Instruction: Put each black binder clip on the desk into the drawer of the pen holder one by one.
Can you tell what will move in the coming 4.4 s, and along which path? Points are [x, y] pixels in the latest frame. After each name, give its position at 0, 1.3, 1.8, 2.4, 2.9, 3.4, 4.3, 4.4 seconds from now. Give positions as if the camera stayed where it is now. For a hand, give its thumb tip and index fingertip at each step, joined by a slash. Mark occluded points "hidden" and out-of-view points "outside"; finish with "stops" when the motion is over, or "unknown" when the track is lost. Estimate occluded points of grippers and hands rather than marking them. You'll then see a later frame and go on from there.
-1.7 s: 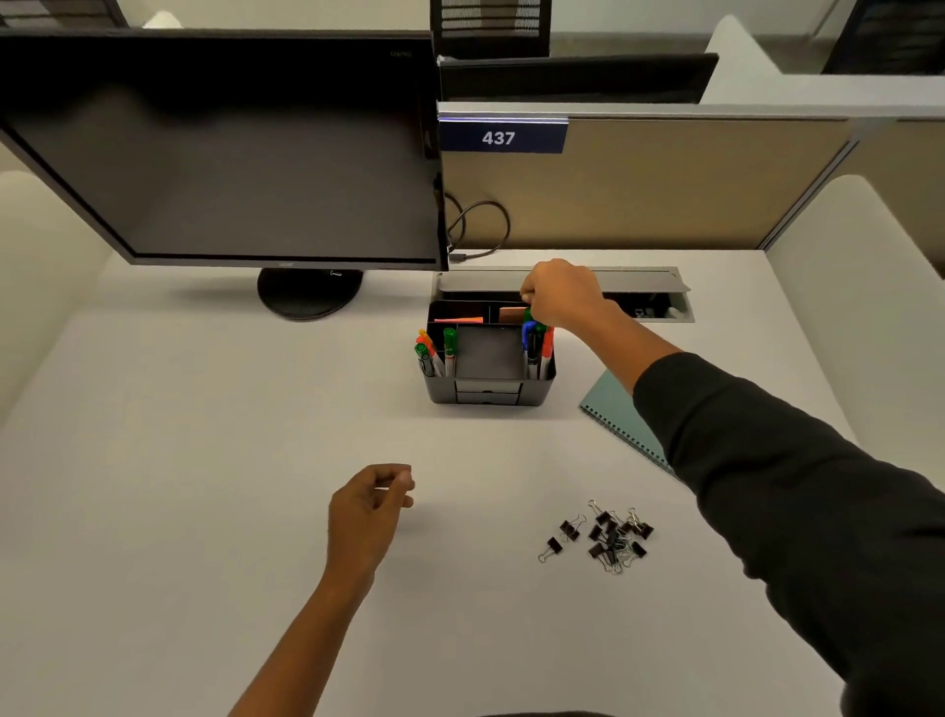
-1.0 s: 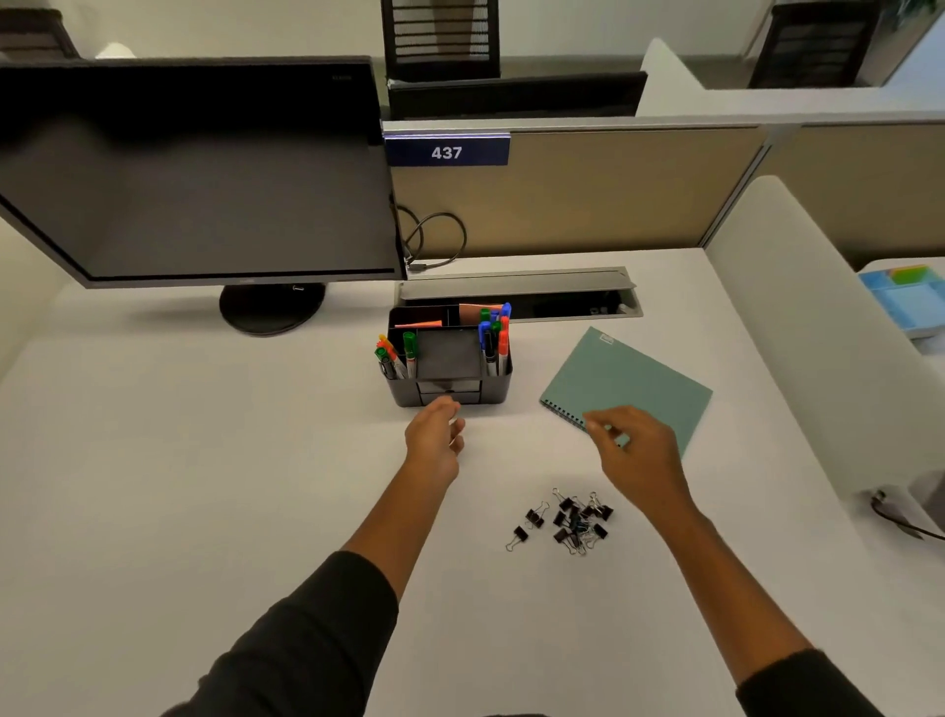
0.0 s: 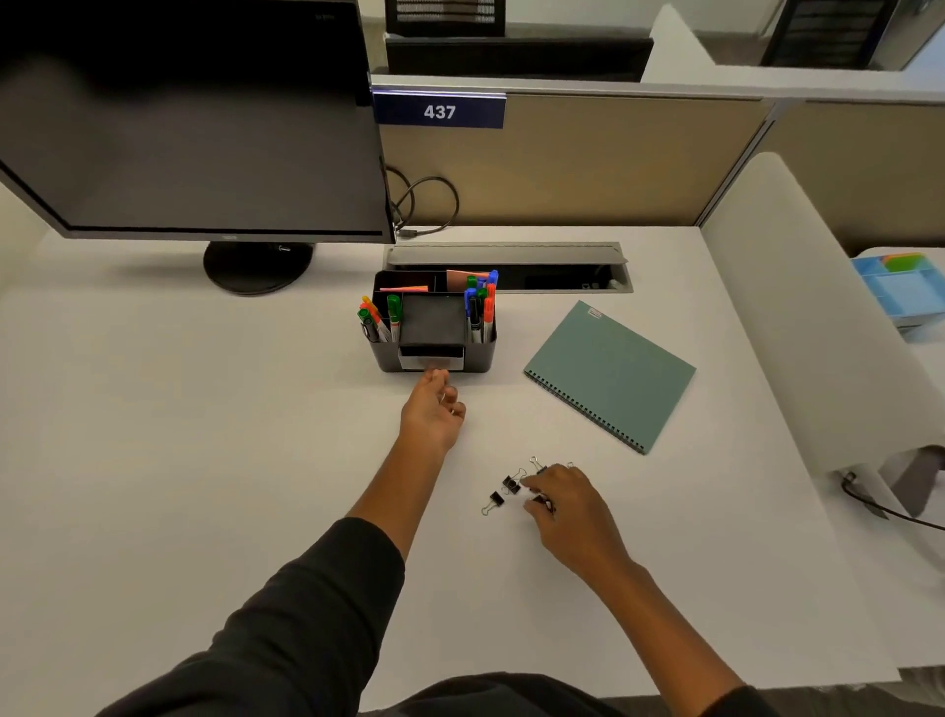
black binder clip: [511, 483] [461, 378] [443, 355] [448, 364] stops
black binder clip: hidden hidden hidden hidden [552, 487] [494, 475] [420, 364] [416, 364]
left hand: [445, 377]/[446, 372] [434, 401]/[443, 408] [389, 421]/[393, 424] [382, 443]/[389, 440] [403, 489]/[409, 492] [479, 475]/[479, 470] [412, 352]/[408, 356] [409, 353]/[406, 355]
right hand: [530, 504]/[524, 483] [459, 388]/[467, 373] [438, 362]/[451, 350] [538, 480]/[546, 472] [543, 493]/[544, 483] [491, 489]/[496, 463] [515, 544]/[486, 520] [515, 541]/[488, 517]

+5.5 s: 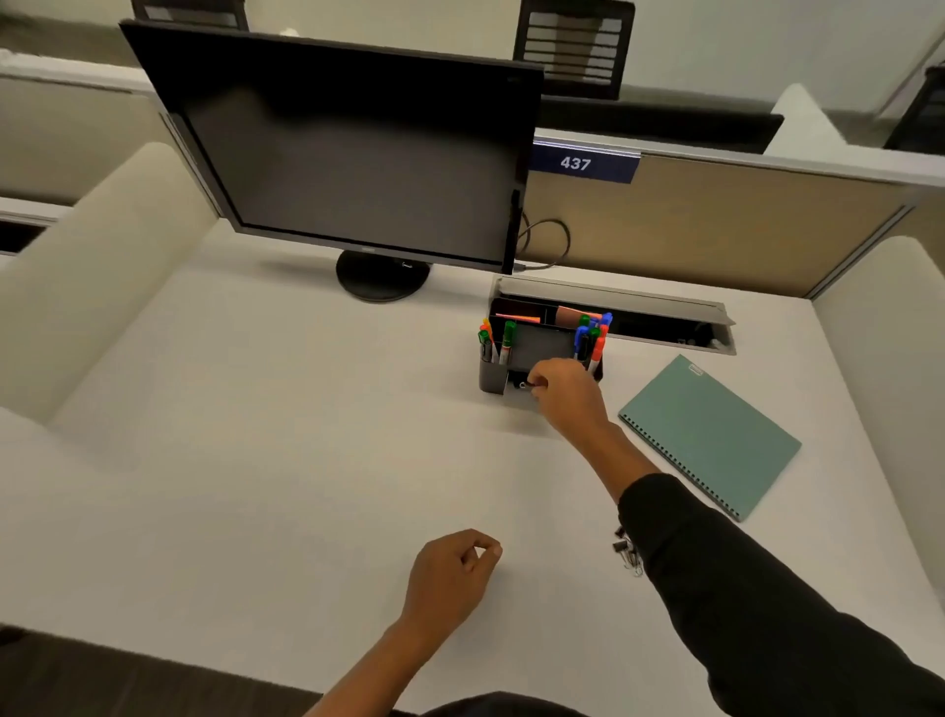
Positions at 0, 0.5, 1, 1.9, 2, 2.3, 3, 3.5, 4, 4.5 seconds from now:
black binder clip: hidden hidden [631, 515] [585, 427] [558, 396] [524, 384] hidden hidden hidden hidden
black binder clip: hidden hidden [680, 535] [673, 533] [675, 534] [682, 527] [565, 390] [538, 387] hidden hidden
left hand: [495, 548]/[498, 551] [565, 533]/[561, 517] [616, 512]/[643, 495] [576, 431]/[578, 428] [553, 402]/[555, 396] [516, 383]/[519, 378] [593, 550]/[602, 516] [596, 569]/[611, 547] [615, 567]/[638, 544] [605, 545]/[618, 544]
right hand: [540, 384]/[537, 382] [608, 397]/[608, 393] [690, 549]/[691, 546] [677, 544]/[669, 533] [677, 542]/[671, 533] [683, 538]/[677, 525] [565, 394]/[563, 376] [541, 387]/[536, 375] [578, 389]/[576, 377] [666, 491]/[667, 480]

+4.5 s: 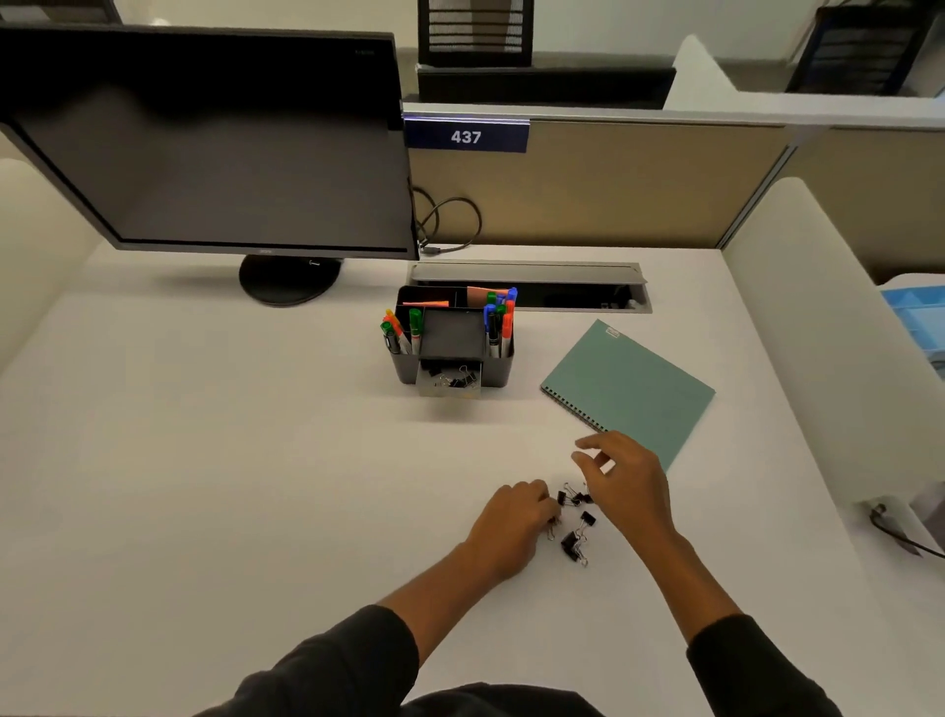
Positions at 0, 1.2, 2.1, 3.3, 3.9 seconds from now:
black binder clip: [552, 523] [443, 368] hidden hidden hidden
black binder clip: [570, 543] [571, 544] [570, 538] [431, 419] [432, 422]
black binder clip: [573, 554] hidden [571, 551] [441, 435] [426, 435]
left hand: [534, 520]/[546, 516] [428, 366]/[436, 362] [421, 382]/[420, 376] [435, 434]/[432, 422] [427, 441]/[418, 421]
right hand: [580, 458]/[580, 448] [567, 557]/[563, 540] [579, 541]/[570, 534] [442, 415]/[442, 409] [443, 426]/[442, 417]

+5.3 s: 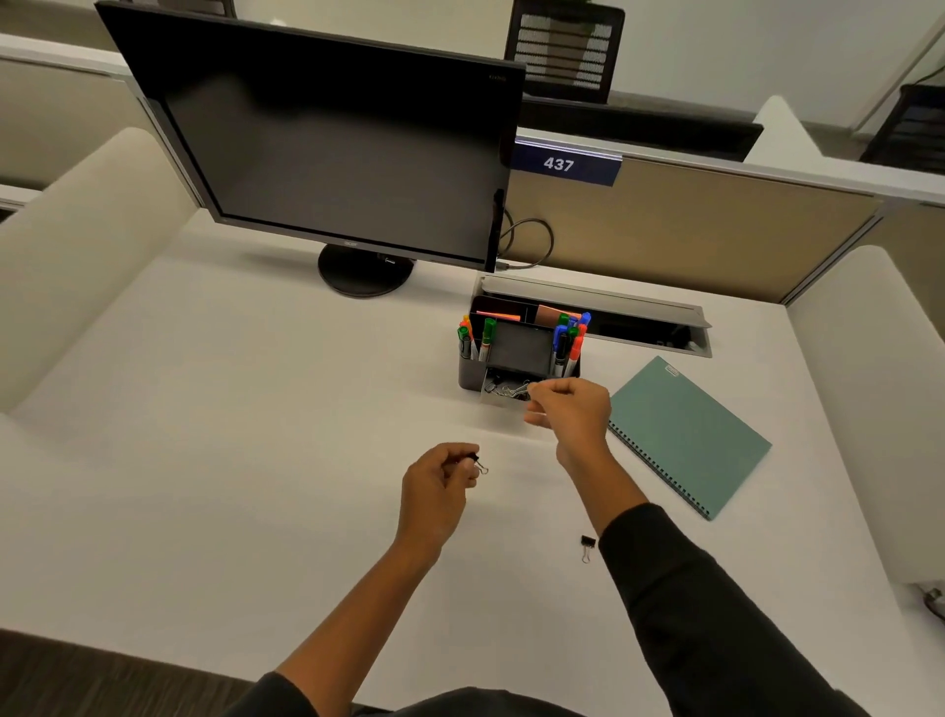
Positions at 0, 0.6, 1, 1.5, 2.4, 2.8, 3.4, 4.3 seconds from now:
black binder clip: [477, 461] [462, 442] [509, 383] [510, 388] hidden hidden hidden hidden
black binder clip: [588, 544] [588, 544] [588, 544] [588, 544] [575, 523] [535, 389] [516, 388] hidden
left hand: [463, 464]/[475, 451] [456, 450]/[462, 440] [504, 381]/[512, 374] [499, 379]/[510, 378] [503, 497]/[506, 495] [524, 556]/[528, 547] [597, 547]/[609, 513] [585, 537]/[598, 536]
right hand: [536, 390]/[539, 389] [549, 390]/[549, 388] [612, 513]/[612, 512] [604, 554]/[605, 549] [574, 527]/[570, 520] [541, 395]/[536, 387] [525, 388]/[524, 384] [621, 448]/[627, 444]

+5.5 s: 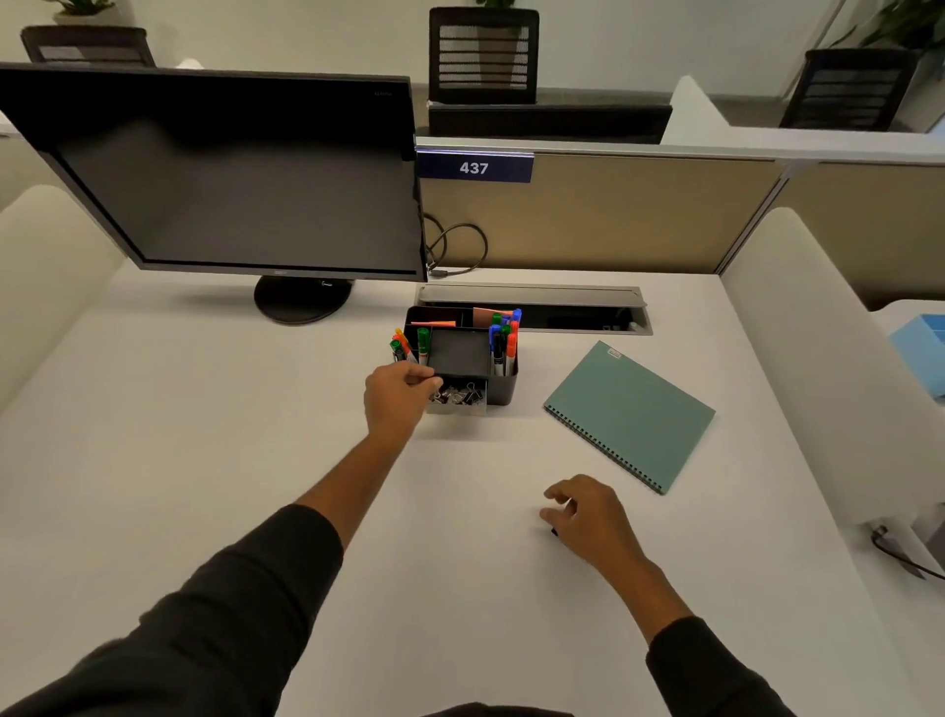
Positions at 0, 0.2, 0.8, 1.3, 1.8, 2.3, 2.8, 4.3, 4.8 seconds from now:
black binder clip: hidden [557, 532] [545, 509] [464, 386] [453, 392] hidden hidden hidden hidden
black binder clip: [590, 537] [590, 537] [590, 537] [590, 537] [590, 537] [590, 537] [592, 538] [453, 390] [450, 392]
left hand: [439, 379]/[430, 373] [443, 382]/[433, 380] [428, 382]/[429, 382] [409, 505]/[413, 496] [425, 561]/[428, 552] [514, 539]/[518, 532] [572, 546]/[596, 534] [448, 383]/[449, 386] [441, 385]/[442, 384]
right hand: [545, 511]/[547, 497] [546, 541]/[544, 519] [542, 515]/[536, 513] [467, 390]/[468, 380] [460, 387]/[461, 396] [527, 382]/[531, 383] [580, 403]/[582, 403] [606, 535]/[595, 540] [595, 521]/[586, 510]

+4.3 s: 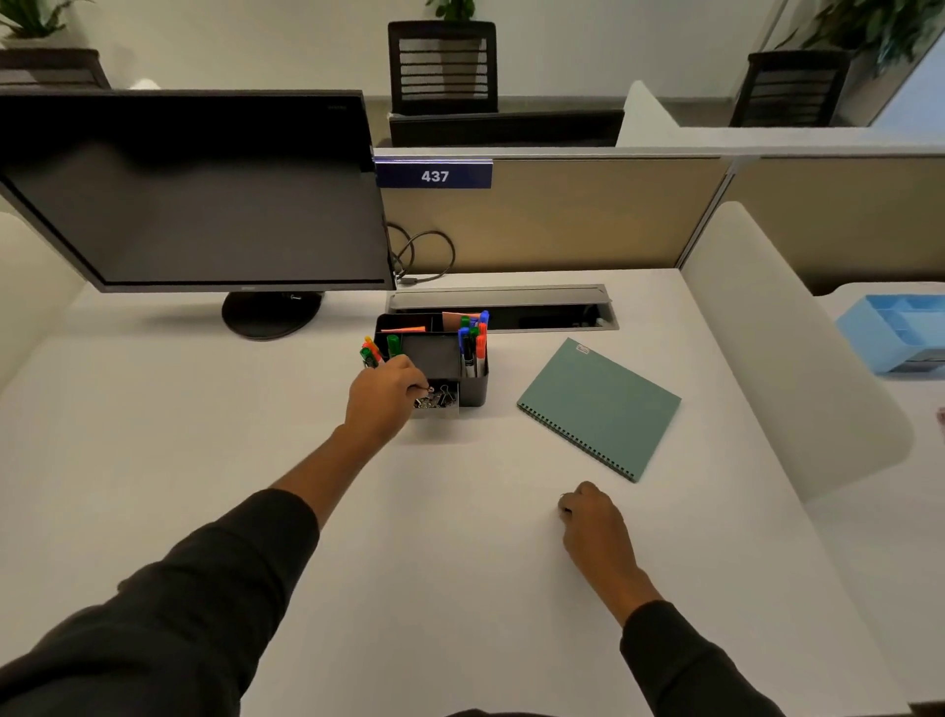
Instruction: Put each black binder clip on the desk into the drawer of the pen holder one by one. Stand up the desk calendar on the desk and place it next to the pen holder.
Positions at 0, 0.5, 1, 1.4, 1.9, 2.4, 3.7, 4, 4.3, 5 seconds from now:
green spiral desk calendar: [600, 407] [600, 407] [600, 407] [600, 407] [600, 407] [600, 407] [599, 400] [601, 401] [602, 397] [619, 377]
black binder clip: [565, 510] [564, 501] [462, 400] [434, 391] hidden hidden hidden hidden hidden hidden
left hand: [419, 387]/[421, 390] [412, 390]/[413, 388] [410, 489]/[415, 486] [426, 494]/[427, 484] [437, 436]/[428, 424] [449, 416]/[424, 396] [552, 417]/[530, 407] [552, 402]/[527, 393] [550, 385]/[531, 385] [547, 312]/[561, 339]
right hand: [583, 526]/[572, 531] [570, 513]/[562, 503] [462, 404]/[455, 393] [435, 392]/[425, 378] [470, 393]/[470, 379] [491, 417]/[492, 403] [608, 464]/[641, 465] [616, 451]/[628, 458] [633, 443]/[641, 456] [716, 380]/[684, 392]

